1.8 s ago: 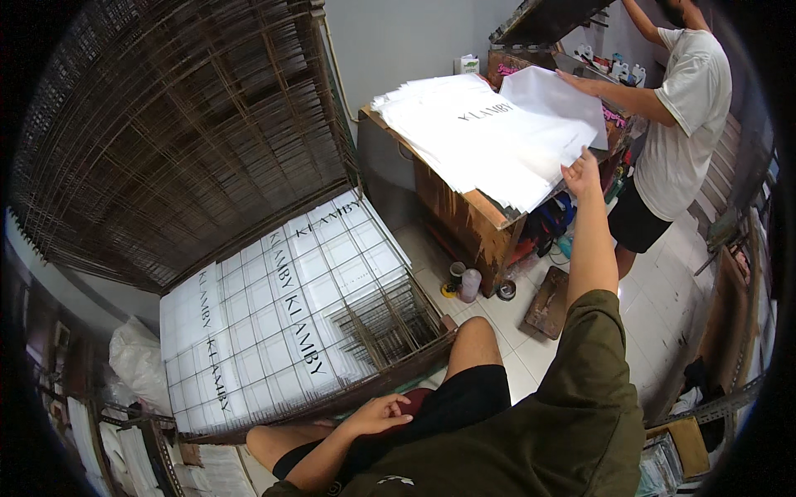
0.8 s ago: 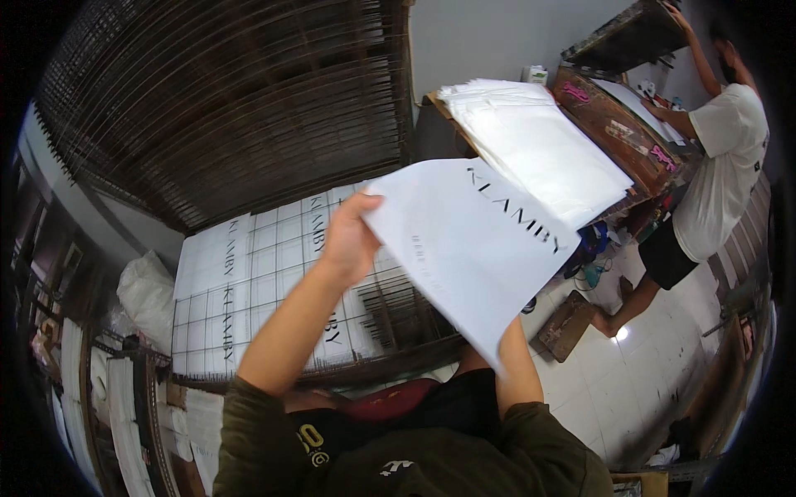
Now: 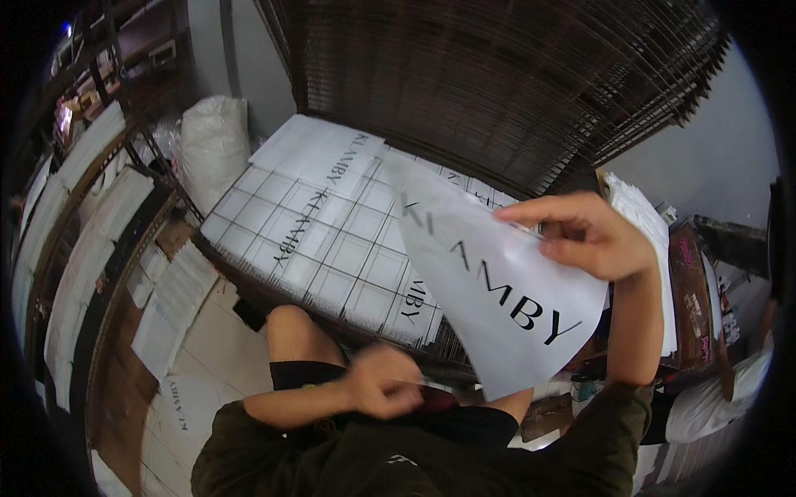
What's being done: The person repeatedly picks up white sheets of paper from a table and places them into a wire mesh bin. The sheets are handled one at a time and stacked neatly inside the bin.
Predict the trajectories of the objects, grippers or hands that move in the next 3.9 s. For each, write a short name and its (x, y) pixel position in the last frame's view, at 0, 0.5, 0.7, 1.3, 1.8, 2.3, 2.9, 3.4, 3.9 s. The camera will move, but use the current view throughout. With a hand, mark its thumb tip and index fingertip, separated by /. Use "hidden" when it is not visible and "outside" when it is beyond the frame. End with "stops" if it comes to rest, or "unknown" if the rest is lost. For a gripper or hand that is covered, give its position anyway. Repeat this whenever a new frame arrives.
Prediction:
white KLAMBY printed sheet: (498, 286) (398, 179) (398, 167) (406, 184) stops
left hand: (409, 388)/(403, 379) (442, 405)/(444, 397) (444, 408)/(445, 399) (445, 400)/(444, 391) (443, 407)/(442, 397) (435, 415)/(437, 405) (410, 405)/(409, 396) (409, 403)/(409, 394) (416, 403)/(416, 392)
right hand: (547, 251)/(506, 216) (502, 175)/(493, 153) (484, 211)/(483, 194) (474, 217)/(476, 203) (477, 216)/(488, 203) (609, 311)/(623, 305) (601, 337)/(624, 333) (639, 346)/(645, 341) (694, 340)/(678, 334)

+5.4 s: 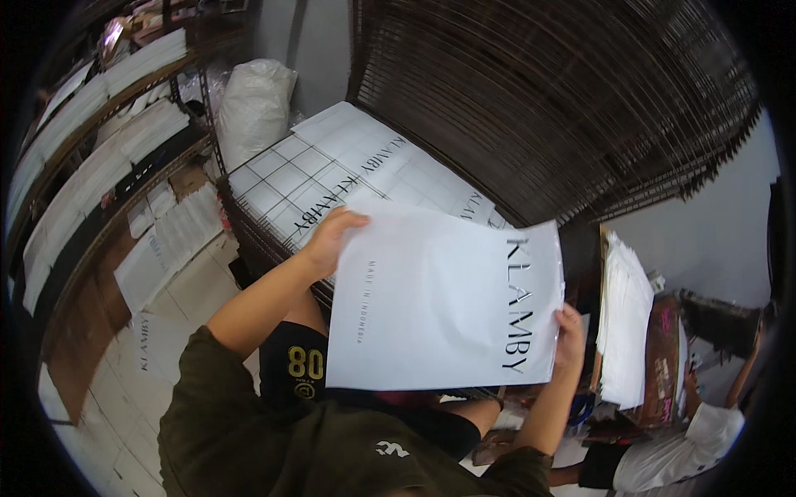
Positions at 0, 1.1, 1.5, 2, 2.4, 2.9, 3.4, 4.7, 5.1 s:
white KLAMBY printed sheet: (442, 298) (284, 133) (295, 188) (295, 193) (298, 194) (295, 192) (299, 181) stops
white KLAMBY printed sheet: hidden hidden hidden hidden hidden hidden hidden (663, 385) (629, 361)
left hand: (367, 221)/(383, 224) (415, 405)/(417, 393) (416, 407)/(438, 390) (421, 404)/(437, 396) (417, 404)/(436, 396) (419, 402)/(437, 392) (403, 411)/(413, 398) (398, 383)/(398, 377) (557, 377)/(552, 372)
right hand: (556, 318)/(547, 304) (337, 173)/(351, 154) (338, 216)/(353, 198) (346, 226)/(360, 211) (348, 226)/(362, 211) (345, 223)/(360, 210) (378, 236)/(391, 219) (657, 401)/(644, 394) (613, 383)/(611, 380)

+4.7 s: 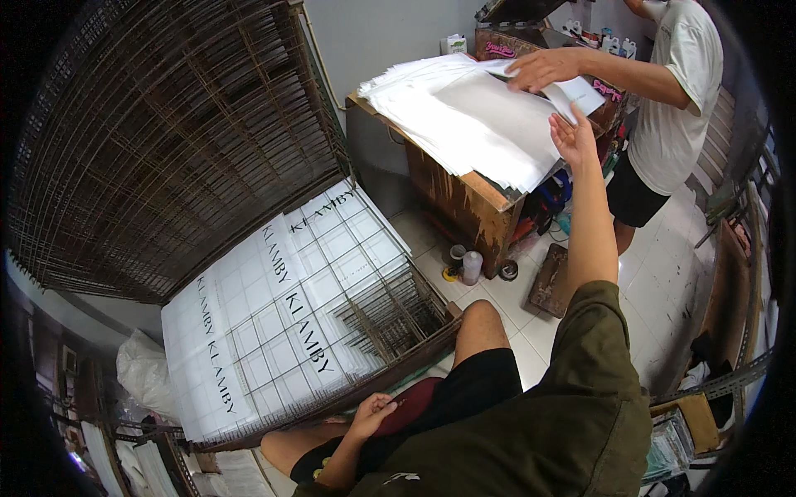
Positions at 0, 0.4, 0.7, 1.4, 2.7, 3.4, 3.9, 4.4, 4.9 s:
white KLAMBY printed sheet: (560, 89) (483, 147) (461, 215) (283, 397) (277, 352) (273, 353) (273, 355) stops
left hand: (395, 406)/(392, 399) (442, 270)/(440, 264) (420, 224)/(430, 238) (209, 397)/(214, 397) (410, 430)/(411, 409) (419, 422)/(414, 405) stops
right hand: (576, 107)/(559, 118) (502, 184)/(500, 179) (422, 265)/(438, 240) (390, 322)/(382, 319) (346, 317)/(343, 307) (349, 318)/(346, 307) (351, 322)/(345, 311) stops

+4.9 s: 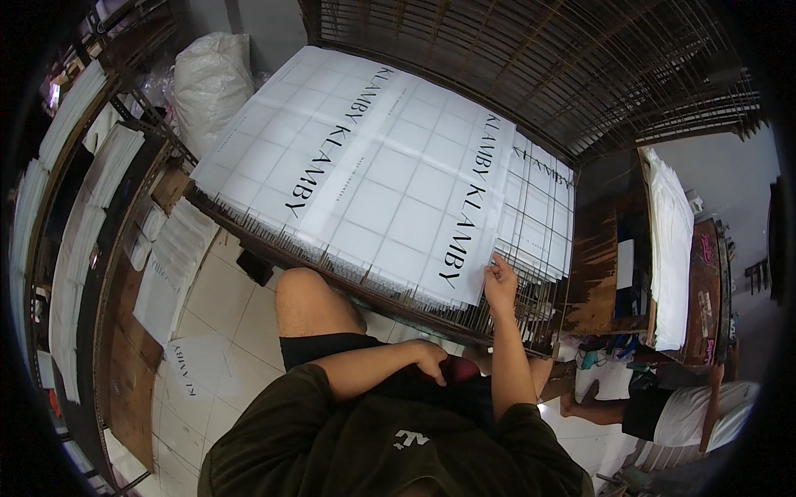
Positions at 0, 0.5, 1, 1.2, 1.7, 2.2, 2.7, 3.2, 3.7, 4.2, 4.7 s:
white KLAMBY printed sheet: hidden hidden (745, 338) (745, 338) (704, 355) (688, 360) (652, 262) (615, 155) (551, 209) (543, 204) (541, 201)
left hand: (441, 387)/(438, 366) (437, 386)/(440, 362) (430, 380)/(433, 359) (433, 375)/(436, 358) (575, 351)/(570, 336) (634, 338)/(635, 323) (653, 154)/(650, 155) (581, 100)/(579, 94) (490, 214)/(486, 197) stops
right hand: (486, 269)/(493, 256) (540, 273)/(547, 262) (691, 359)/(678, 347) (702, 371)/(686, 348) (649, 344)/(646, 341) (619, 405)/(617, 396) (710, 285)/(703, 267) (669, 194)/(660, 182) (565, 262)/(564, 264) stops

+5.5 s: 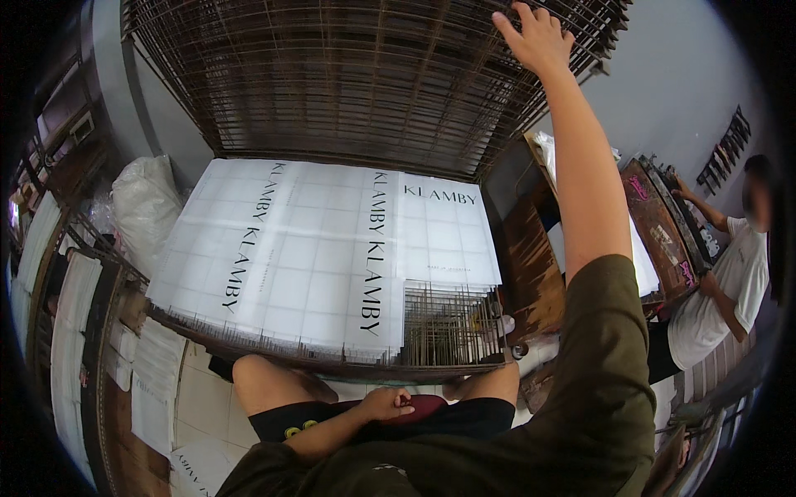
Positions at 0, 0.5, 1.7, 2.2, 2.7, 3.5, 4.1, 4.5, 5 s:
wire mesh rack shelf: (361, 81) (334, 266) (339, 253) stops
white KLAMBY printed sheet: hidden hidden hidden (662, 248) (629, 266) (416, 332) (310, 292) (209, 218) (203, 182)
left hand: (412, 412)/(406, 401) (415, 415)/(409, 402) (405, 412)/(398, 398) (403, 412)/(397, 399) (555, 332)/(544, 331) (426, 258)/(435, 260) (375, 444)/(373, 421) (424, 429)/(418, 418) (418, 422)/(418, 406)
right hand: (504, 20)/(524, 8) (471, 323)/(491, 322) (580, 315)/(604, 305) (671, 275)/(654, 273) (620, 305)/(609, 295) (537, 301)/(515, 287) (355, 167)/(281, 177) (204, 90)/(183, 95) (267, 158)/(268, 148)

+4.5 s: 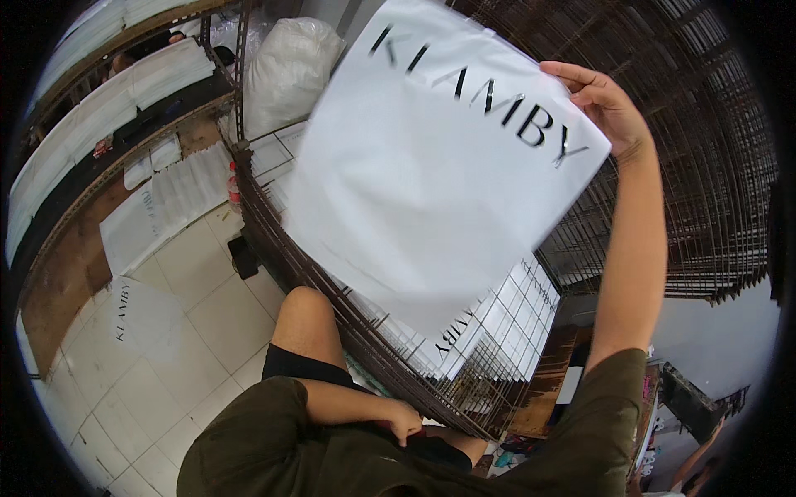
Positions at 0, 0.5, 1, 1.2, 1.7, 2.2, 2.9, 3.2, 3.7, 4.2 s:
white KLAMBY printed sheet: (435, 168) (385, 104) (397, 139) (397, 139) (399, 136) (411, 138) stops
white KLAMBY printed sheet: hidden hidden hidden hidden hidden hidden hidden hidden (656, 433) (615, 418)
left hand: (404, 448)/(403, 435) (410, 441)/(413, 426) (413, 440)/(418, 428) (413, 441)/(418, 429) (414, 441)/(418, 429) (411, 443)/(419, 429) (394, 439)/(393, 426) (391, 433)/(388, 421) (393, 420)/(391, 411) (433, 432)/(432, 423)
right hand: (575, 106)/(543, 74) (465, 146)/(467, 137) (442, 189)/(453, 182) (443, 192)/(452, 184) (438, 193)/(450, 187) (437, 219)/(448, 212) (581, 424)/(594, 427) (567, 433)/(585, 437) (620, 469)/(608, 455) (611, 449)/(610, 444)

